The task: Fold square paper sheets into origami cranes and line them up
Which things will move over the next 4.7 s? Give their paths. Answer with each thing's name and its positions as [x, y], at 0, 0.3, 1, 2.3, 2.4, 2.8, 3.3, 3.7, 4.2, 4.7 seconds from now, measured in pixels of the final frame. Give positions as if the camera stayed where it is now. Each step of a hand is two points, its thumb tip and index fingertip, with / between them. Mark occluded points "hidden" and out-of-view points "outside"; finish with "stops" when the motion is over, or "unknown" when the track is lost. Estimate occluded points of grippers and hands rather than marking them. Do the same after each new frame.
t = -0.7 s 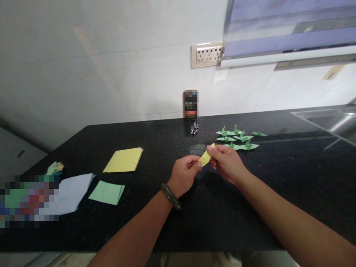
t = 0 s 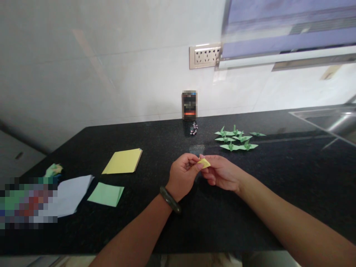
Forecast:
partly folded yellow paper crane: [204, 162] [203, 162] [199, 161] [196, 156] [195, 156] [194, 157] [197, 157] [199, 156] [200, 154] [197, 155]
left hand: [204, 163]/[202, 162] [203, 163]/[203, 153] [201, 160]/[200, 162] [197, 156]/[197, 159] [196, 156]/[196, 159] [194, 155]/[195, 160] [197, 157]/[197, 155] [196, 159]/[195, 158] [202, 163]/[201, 156] [197, 158]/[199, 156]

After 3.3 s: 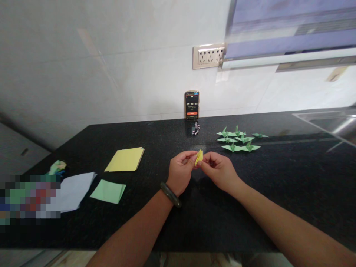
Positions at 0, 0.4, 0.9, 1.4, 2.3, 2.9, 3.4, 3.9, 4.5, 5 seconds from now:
partly folded yellow paper crane: [199, 157] [201, 155] [202, 154] [199, 155] [198, 159] [205, 159] [208, 163] [203, 159] [197, 160] [195, 159]
left hand: [199, 156]/[199, 154] [198, 159]/[197, 158] [204, 162]/[203, 156] [199, 158]/[201, 156] [201, 159]/[200, 162] [208, 166]/[203, 170] [211, 168]/[206, 175] [202, 159]/[201, 167] [197, 155]/[196, 165] [196, 154]/[195, 162]
right hand: [199, 162]/[200, 165] [202, 159]/[201, 160] [203, 158]/[203, 160] [202, 161]/[201, 163] [200, 160]/[200, 161] [198, 165]/[202, 166] [211, 144]/[207, 163] [204, 153]/[207, 164] [200, 161]/[201, 169] [200, 161]/[200, 163]

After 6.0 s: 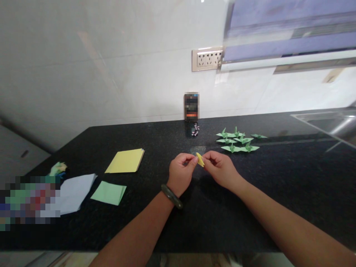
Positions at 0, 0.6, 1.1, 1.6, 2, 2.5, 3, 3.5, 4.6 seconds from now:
left hand: [198, 158]/[197, 160] [200, 159]/[200, 158] [200, 164]/[200, 159] [202, 161]/[200, 163] [199, 159]/[197, 160] [198, 157]/[200, 156] [196, 155]/[198, 159] [204, 163]/[203, 158] [201, 160]/[200, 156]

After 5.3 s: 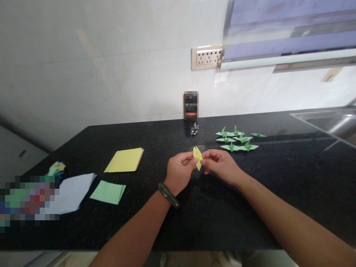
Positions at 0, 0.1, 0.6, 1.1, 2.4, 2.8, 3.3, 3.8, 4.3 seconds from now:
left hand: [199, 159]/[199, 153] [200, 159]/[199, 153] [201, 159]/[200, 152] [203, 159]/[203, 154] [202, 163]/[203, 164] [201, 159]/[203, 164] [205, 163]/[204, 158] [201, 160]/[202, 161] [201, 159]/[202, 161]
right hand: [199, 164]/[200, 162] [199, 164]/[200, 162] [201, 159]/[202, 164] [201, 160]/[196, 163] [203, 165]/[196, 166] [206, 161]/[200, 165] [201, 160]/[201, 159] stops

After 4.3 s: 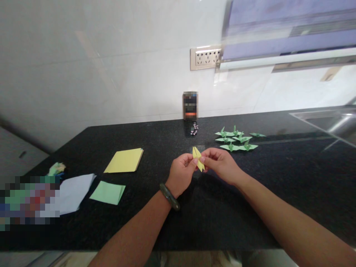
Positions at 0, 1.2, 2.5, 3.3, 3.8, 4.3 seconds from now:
partly folded yellow paper crane: [198, 159] [198, 167] [196, 164] [198, 169] [197, 171] [196, 172]
left hand: [201, 159]/[201, 161] [198, 155]/[202, 165] [196, 154]/[198, 165] [202, 159]/[203, 166] [203, 160]/[203, 166] [201, 159]/[201, 169]
right hand: [199, 160]/[201, 161] [200, 162]/[200, 162] [200, 161]/[199, 164] [202, 161]/[203, 157] [202, 162]/[203, 162] [205, 165]/[201, 164]

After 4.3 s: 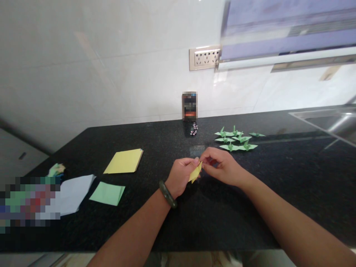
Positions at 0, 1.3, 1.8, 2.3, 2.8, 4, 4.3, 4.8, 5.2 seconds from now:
left hand: [201, 159]/[201, 169] [202, 161]/[201, 164] stops

